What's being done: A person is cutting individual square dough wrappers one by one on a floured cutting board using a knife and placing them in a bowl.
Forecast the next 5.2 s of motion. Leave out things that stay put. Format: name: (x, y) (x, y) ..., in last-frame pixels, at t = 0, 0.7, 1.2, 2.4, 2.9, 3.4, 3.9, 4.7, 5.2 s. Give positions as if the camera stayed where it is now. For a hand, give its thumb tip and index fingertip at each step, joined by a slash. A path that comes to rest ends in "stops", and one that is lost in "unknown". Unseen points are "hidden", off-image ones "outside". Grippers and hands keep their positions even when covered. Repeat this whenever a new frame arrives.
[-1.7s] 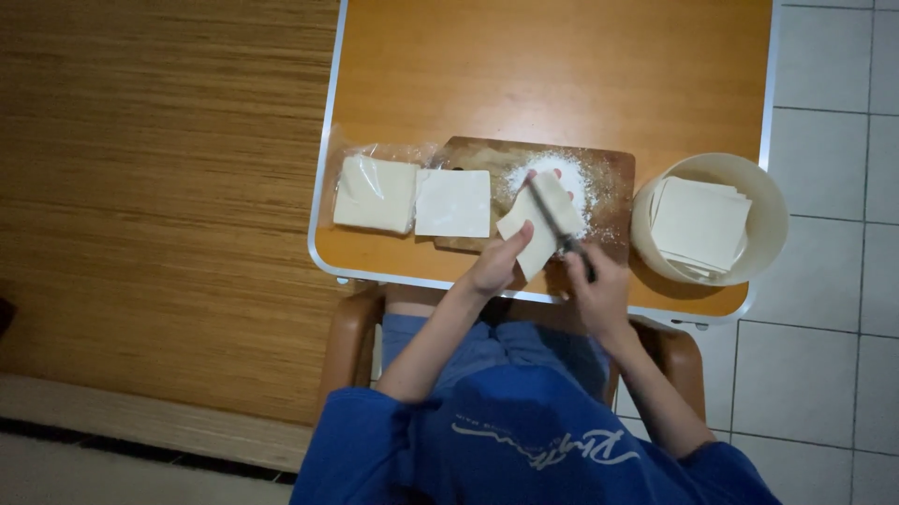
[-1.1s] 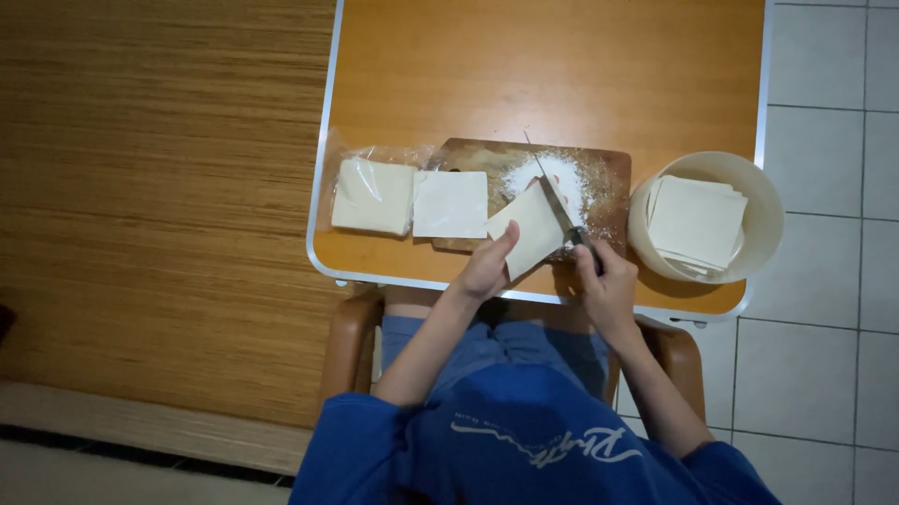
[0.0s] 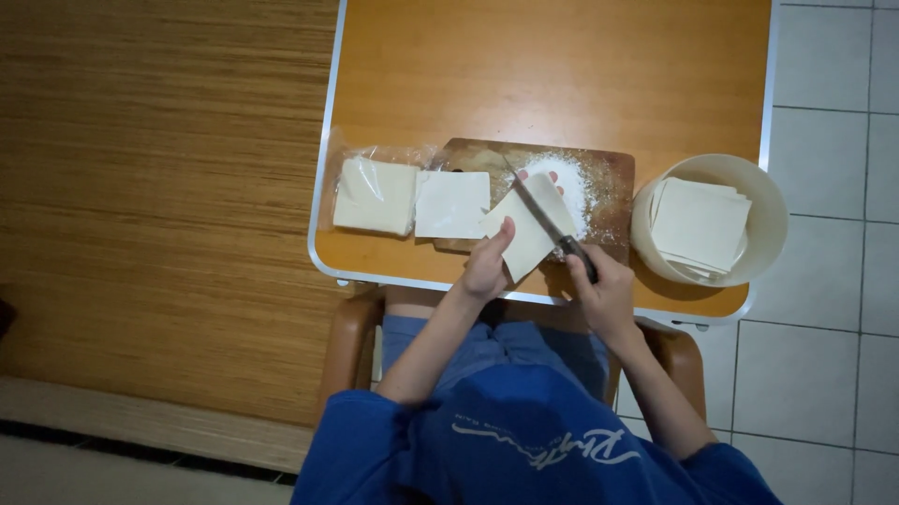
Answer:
black-handled kitchen knife: (545, 220) (570, 209) (563, 220) (547, 223) (560, 218) (612, 182) (664, 155) (651, 168) (555, 224)
square dough wrapper: (528, 226) (532, 226) (537, 228) (536, 229) (537, 227) (538, 225) (551, 235) (549, 229) (544, 220)
left hand: (517, 207)/(545, 195) (513, 208)/(532, 187) (520, 219)/(537, 191) (524, 200)/(554, 192) (524, 207)/(543, 181) (515, 217)/(525, 176) (504, 224)/(542, 178) (520, 186)/(556, 187) (508, 197)/(537, 175)
right hand: (566, 254)/(565, 257) (589, 241)/(585, 249) (577, 251)/(576, 254) (571, 253)/(570, 256) (569, 249)/(569, 254) (605, 233)/(596, 241) (590, 225)/(615, 228) (624, 227)/(620, 235) (578, 254)/(576, 255)

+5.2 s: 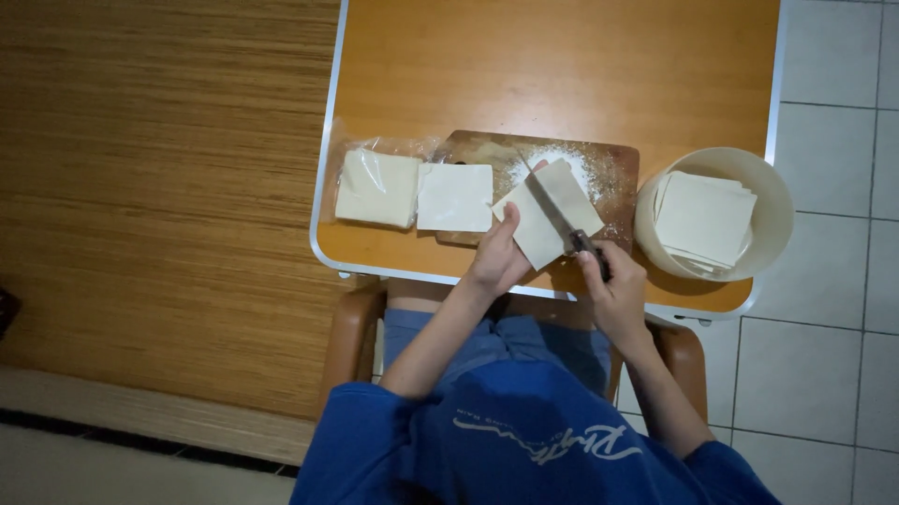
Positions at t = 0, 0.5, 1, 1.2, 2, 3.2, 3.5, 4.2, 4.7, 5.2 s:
black-handled kitchen knife: (559, 219) (543, 227) (568, 203) (551, 219) (660, 146) (557, 218) (566, 204) (544, 224) (565, 202) (607, 178)
left hand: (512, 191)/(541, 169) (518, 186)/(557, 174) (517, 199)/(555, 191) (514, 199)/(549, 190) (461, 196)/(538, 160) (527, 207)/(556, 200) (529, 210)/(556, 203) (531, 212)/(556, 204) (526, 211)/(553, 201) (512, 184)/(551, 175)
right hand: (582, 248)/(579, 250) (559, 259)/(562, 259) (588, 245)/(588, 245) (574, 254)/(576, 251) (589, 223)/(615, 222) (570, 252)/(574, 252) (582, 243)/(581, 249) (555, 262)/(564, 256) (576, 244)/(579, 241) (606, 230)/(596, 237)

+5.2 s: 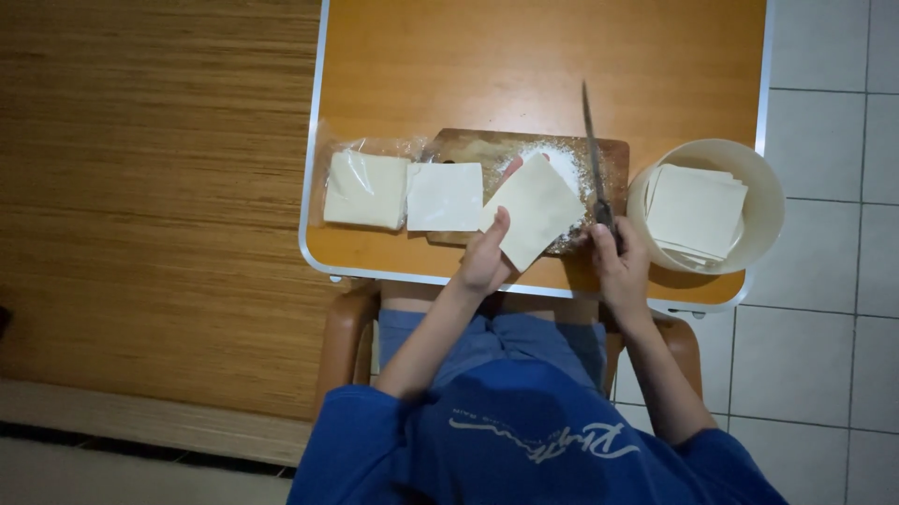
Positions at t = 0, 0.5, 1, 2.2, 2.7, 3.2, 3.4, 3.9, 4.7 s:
black-handled kitchen knife: (597, 171) (647, 132) (587, 199) (556, 207) (534, 216) (563, 195) (600, 175) (650, 147) (612, 143)
square dough wrapper: (534, 210) (541, 225) (536, 219) (530, 219) (534, 218) (532, 218) (532, 221) (552, 220) (564, 224)
left hand: (501, 181)/(541, 170) (471, 206)/(539, 169) (515, 185)/(549, 167) (507, 200)/(537, 162) (513, 198)/(540, 160) (511, 205)/(539, 165) (507, 207)/(541, 166) (510, 200)/(524, 161) (544, 276)/(565, 185)
right hand: (598, 223)/(588, 230) (576, 215)/(602, 212) (592, 229)/(593, 232) (568, 239)/(572, 244) (554, 248)/(557, 254) (580, 228)/(579, 235) (612, 218)/(600, 235) (588, 228)/(613, 223) (562, 227)/(586, 224)

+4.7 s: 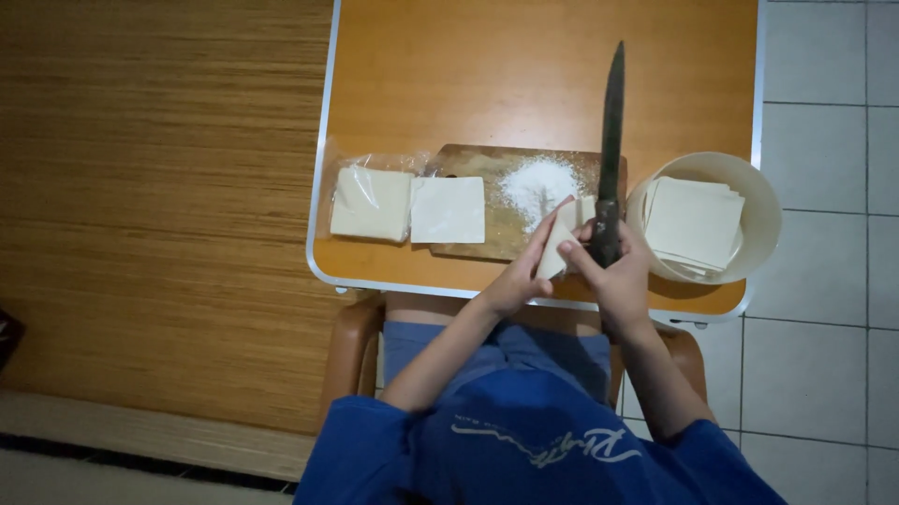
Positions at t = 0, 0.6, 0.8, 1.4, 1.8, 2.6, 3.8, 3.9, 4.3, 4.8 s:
black-handled kitchen knife: (610, 157) (617, 174) (558, 218) (550, 220) (530, 230) (557, 210) (554, 217) (573, 198) (540, 224) (542, 225)
square dough wrapper: (565, 236) (537, 235) (529, 226) (535, 221) (527, 219) (526, 220) (525, 219) (527, 217) stops
left hand: (545, 286)/(566, 198) (509, 216)/(539, 179) (487, 186)/(535, 173) (515, 205)/(541, 189) (519, 202)/(544, 184) (512, 215)/(535, 203) (503, 212)/(530, 198) (501, 206)/(530, 194) stops
right hand: (562, 239)/(586, 236) (597, 238)/(595, 247) (573, 264)/(568, 266) (572, 265)/(572, 267) (547, 276)/(551, 271) (574, 250)/(578, 248) (572, 252)/(573, 249) (587, 242)/(588, 239) (563, 267)/(564, 264) (563, 263)/(564, 260)

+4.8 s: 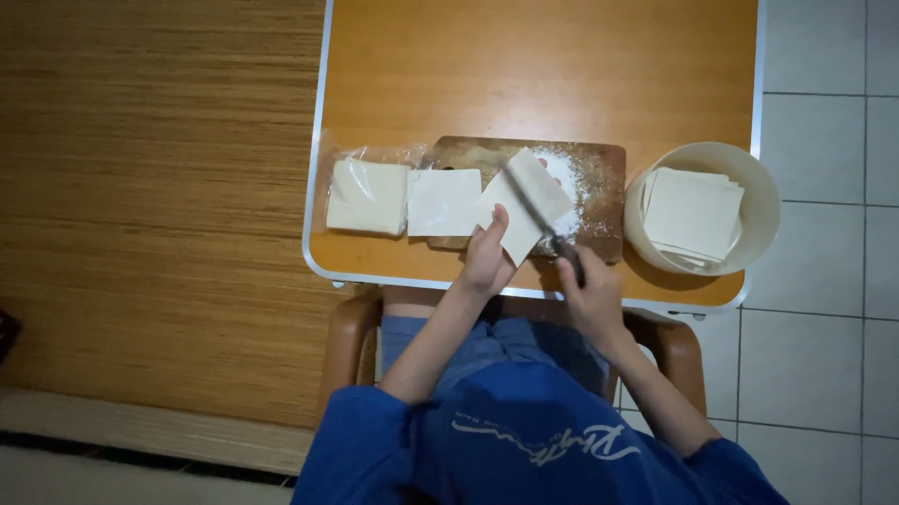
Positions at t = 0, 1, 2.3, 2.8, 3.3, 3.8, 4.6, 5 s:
black-handled kitchen knife: (539, 219) (658, 154) (542, 220) (539, 224) (563, 206) (535, 225) (562, 216) (558, 207)
square dough wrapper: (521, 205) (543, 231) (529, 214) stops
left hand: (501, 200)/(529, 182) (484, 229)/(523, 171) (521, 196)/(553, 177) (515, 205)/(550, 175) (527, 195)/(559, 186) (523, 211)/(552, 178) (532, 198)/(563, 185) (533, 200)/(560, 185)
right hand: (561, 257)/(561, 254) (584, 229)/(607, 226) (564, 256)/(563, 256) (567, 259)/(564, 258) (582, 246)/(580, 246) (561, 261)/(565, 262) (580, 249)/(580, 253) (576, 247)/(572, 250)

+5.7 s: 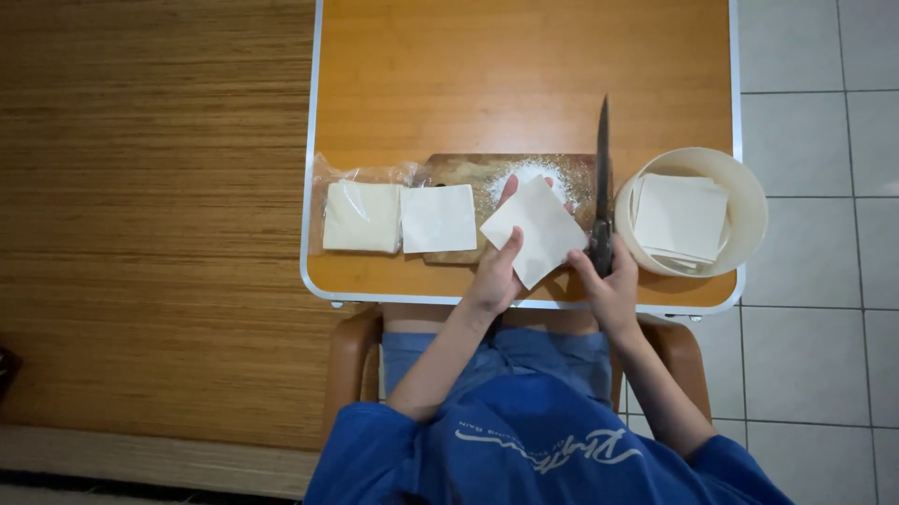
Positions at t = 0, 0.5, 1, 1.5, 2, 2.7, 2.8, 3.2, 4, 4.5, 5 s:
black-handled kitchen knife: (603, 188) (647, 154) (571, 222) (534, 227) (574, 187) (625, 149) (619, 151) (529, 236) (541, 221) (599, 184) (647, 157)
square dough wrapper: (534, 231) (544, 237) (523, 215) (525, 218) (522, 215) (531, 241) (531, 248) (512, 213) (501, 219) (514, 220) (541, 238)
left hand: (522, 224)/(513, 174) (494, 224)/(541, 205) (502, 210)/(523, 193) (506, 219)/(530, 202) (497, 219)/(523, 197) (488, 214)/(525, 190) (521, 241)/(534, 231) (484, 193)/(526, 183) (483, 203)/(524, 177) (489, 202)/(538, 185) (480, 218)/(488, 176)
right hand: (573, 249)/(584, 252) (583, 233)/(605, 232) (585, 252)/(577, 252) (564, 262)/(563, 262) (591, 231)/(579, 238) (566, 232)/(589, 228) (566, 234)/(587, 230) (556, 270)/(556, 274) (567, 257)/(569, 263) (587, 235)/(583, 238) (580, 235)/(602, 236)

